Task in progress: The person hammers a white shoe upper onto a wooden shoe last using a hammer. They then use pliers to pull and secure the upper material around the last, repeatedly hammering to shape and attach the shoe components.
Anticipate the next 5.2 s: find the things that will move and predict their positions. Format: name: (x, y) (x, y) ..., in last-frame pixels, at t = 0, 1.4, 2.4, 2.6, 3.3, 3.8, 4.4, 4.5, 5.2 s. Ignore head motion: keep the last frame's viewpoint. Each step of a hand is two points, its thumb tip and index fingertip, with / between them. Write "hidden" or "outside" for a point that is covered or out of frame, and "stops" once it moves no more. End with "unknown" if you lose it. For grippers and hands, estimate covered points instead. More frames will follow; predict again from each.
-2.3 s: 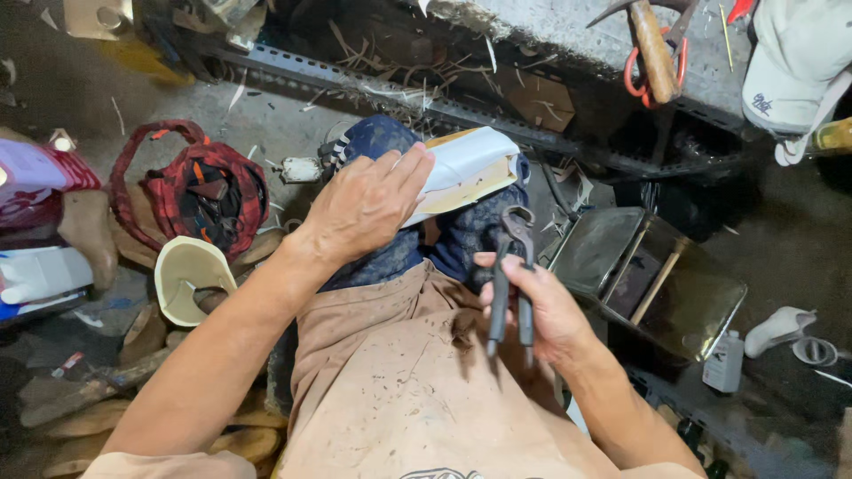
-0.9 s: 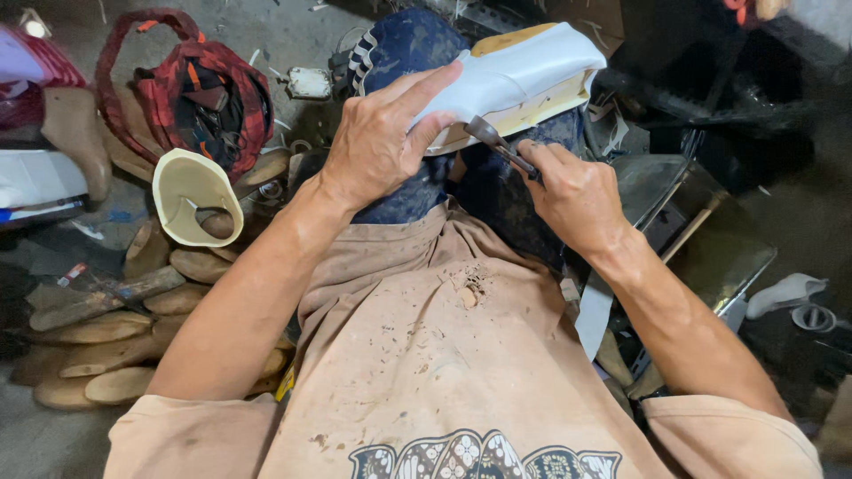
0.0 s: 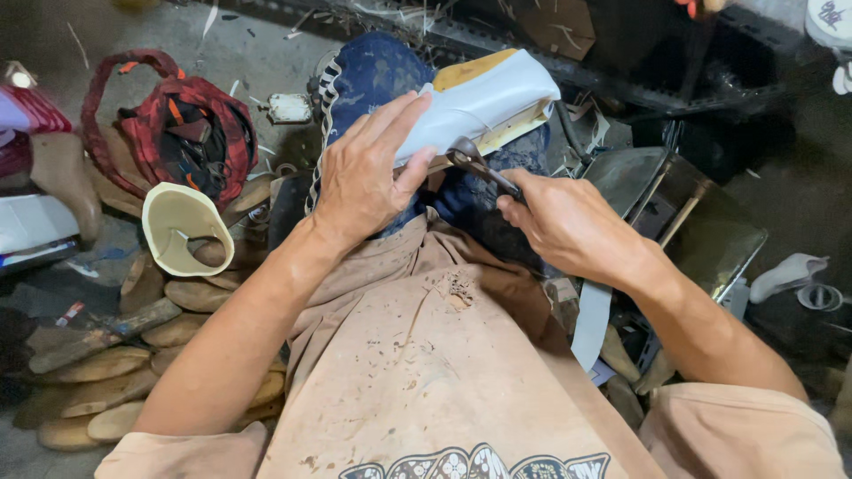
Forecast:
white shoe upper on wooden last: (459, 113) (477, 112) (483, 119) (483, 126) (459, 125) (464, 124) (463, 120) (463, 124) (461, 130)
black-handled lasting pliers: (495, 177) (492, 185) (494, 196) (504, 202) (503, 237) stops
wooden-handled cobbler's hammer: outside outside outside outside outside (517, 81) (519, 117) (526, 116) (519, 150)
left hand: (433, 148)/(433, 97) (447, 138)/(447, 90) (469, 164)/(460, 83) (472, 166)/(456, 91) (457, 134)/(423, 120) (469, 138)/(435, 120) (471, 143)/(433, 112) (472, 145)/(435, 112) (490, 182)/(439, 111)
right hand: (511, 205)/(503, 184) (498, 206)/(507, 209) (498, 222)/(508, 213) (519, 235)/(535, 231) outside (492, 103)/(511, 115) (509, 128)/(513, 152) (514, 131)/(529, 151) (498, 154)/(506, 156)

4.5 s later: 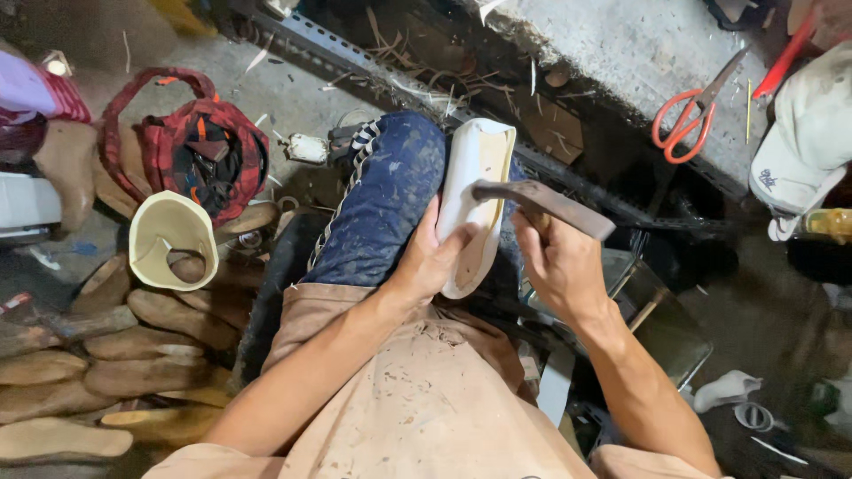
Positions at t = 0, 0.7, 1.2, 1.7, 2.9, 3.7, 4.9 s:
white shoe upper on wooden last: (475, 204) (475, 209) (477, 204) (444, 199) (465, 215) (472, 219) (490, 202)
wooden-handled cobbler's hammer: (539, 213) (529, 242) (531, 305) (569, 262) (641, 226) (622, 218) (661, 46)
left hand: (482, 223)/(452, 187) (494, 258)/(458, 189) (500, 272)/(464, 188) (426, 244)/(418, 180) (433, 258)/(445, 213) (434, 260)/(449, 220) (508, 224)/(493, 146)
right hand: (521, 220)/(531, 239) (507, 237)/(513, 239) (505, 287)/(521, 286) (546, 257)/(537, 272) (615, 224)/(610, 248) (594, 232)/(593, 244) (649, 58)/(667, 38)

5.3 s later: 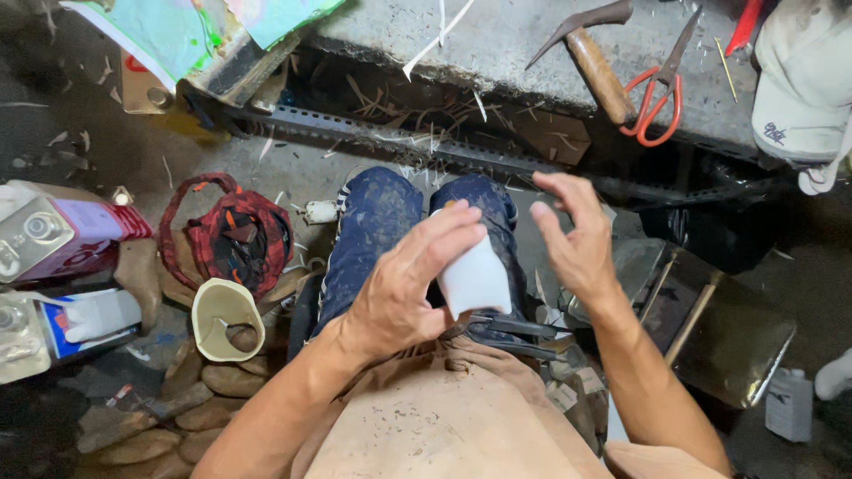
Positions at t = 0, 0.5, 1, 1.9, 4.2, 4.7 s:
white shoe upper on wooden last: (469, 270) (450, 303) (420, 252) (420, 292) hidden (441, 261)
left hand: (480, 299)/(479, 232) (465, 330)/(378, 293) (397, 280)/(368, 243) (425, 349)/(416, 297) unknown
right hand: (538, 206)/(535, 179) (499, 279)/(501, 248) (451, 270)/(460, 236) (437, 304)/(439, 290) (654, 15)/(655, 12) (628, 113)/(624, 106)

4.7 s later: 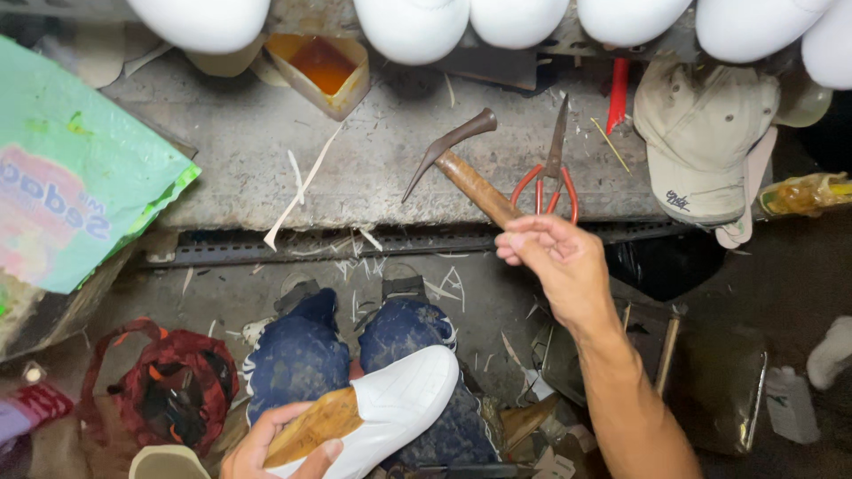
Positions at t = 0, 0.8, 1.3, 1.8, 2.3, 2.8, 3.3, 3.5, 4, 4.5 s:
white shoe upper on wooden last: (366, 415) (370, 419) (368, 417) (367, 423) (359, 422) (349, 431) (348, 434) stops
small metal nail: hidden hidden hidden (447, 293) (403, 402) (359, 456) (366, 454) (366, 452) (366, 450) (347, 435)
left hand: (333, 440)/(309, 408) (341, 442)/(322, 408) (341, 443)/(321, 407) (339, 446)/(321, 413) (337, 444)/(316, 411) (335, 454)/(311, 422) (336, 458)/(311, 427) (336, 458)/(311, 427) (333, 459)/(306, 429) (323, 445)/(302, 418)
right hand: (514, 237)/(508, 228) (449, 101)/(446, 93) (448, 97)/(448, 98) (450, 300)/(457, 298) (406, 409)/(413, 408) (369, 459)/(372, 459) (372, 456)/(376, 458) (372, 454)/(376, 460) (369, 451)/(373, 453) (456, 193)/(470, 164)

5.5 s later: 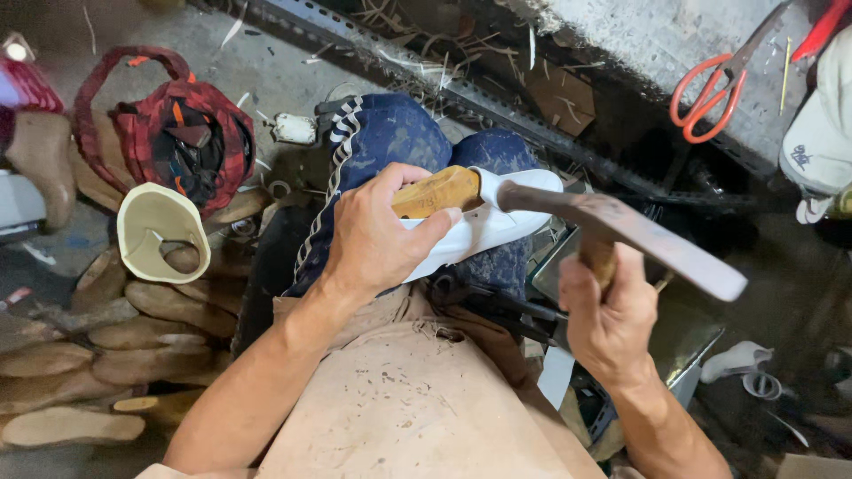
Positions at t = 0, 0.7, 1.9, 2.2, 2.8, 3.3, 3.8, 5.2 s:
white shoe upper on wooden last: (463, 216) (460, 215) (456, 209) (452, 195) (469, 154) (450, 170) (451, 175) (476, 134)
black-handled lasting pliers: (490, 303) (490, 303) (490, 303) (490, 303) (483, 312) (462, 262) (459, 256) (467, 217)
wooden-handled cobbler's hammer: (599, 242) (574, 263) (589, 221) (709, 17) (677, 86) stops
small metal nail: (475, 216) (474, 212) (461, 204) (448, 184) hidden hidden hidden hidden
left hand: (444, 215)/(428, 183) (445, 216)/(426, 182) (437, 204)/(417, 174) (425, 251)/(420, 186) (446, 185)/(456, 167) (412, 208)/(416, 163) (419, 212)/(425, 176) (425, 162)/(438, 116)
right hand: (574, 260)/(574, 252) (542, 272)/(534, 284) (558, 228)/(547, 236) (688, 38)/outside (502, 328)/(502, 310) (454, 294)/(450, 272) (460, 281)/(444, 264) (462, 234)/(464, 214)

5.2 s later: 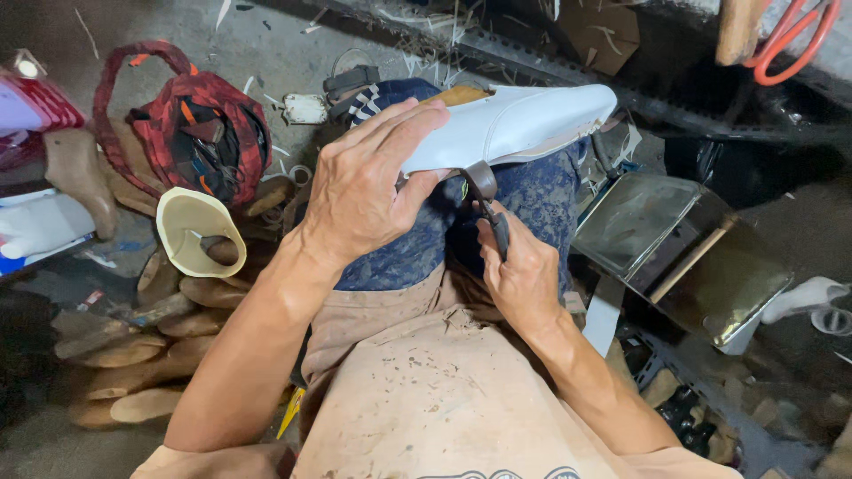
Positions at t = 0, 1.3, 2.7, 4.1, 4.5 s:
white shoe upper on wooden last: (490, 128) (502, 149) (508, 171) (516, 149) (510, 169)
black-handled lasting pliers: (490, 210) (581, 299) (551, 255) (575, 221) (552, 250)
left hand: (436, 165)/(444, 113) (473, 170)/(470, 135) (476, 196)/(499, 151) (490, 174)/(520, 114) (494, 198)/(527, 152)
right hand: (486, 228)/(486, 206) (535, 267)/(604, 232) (556, 246)/(572, 223) (573, 205)/(589, 197) (551, 227)/(561, 232)

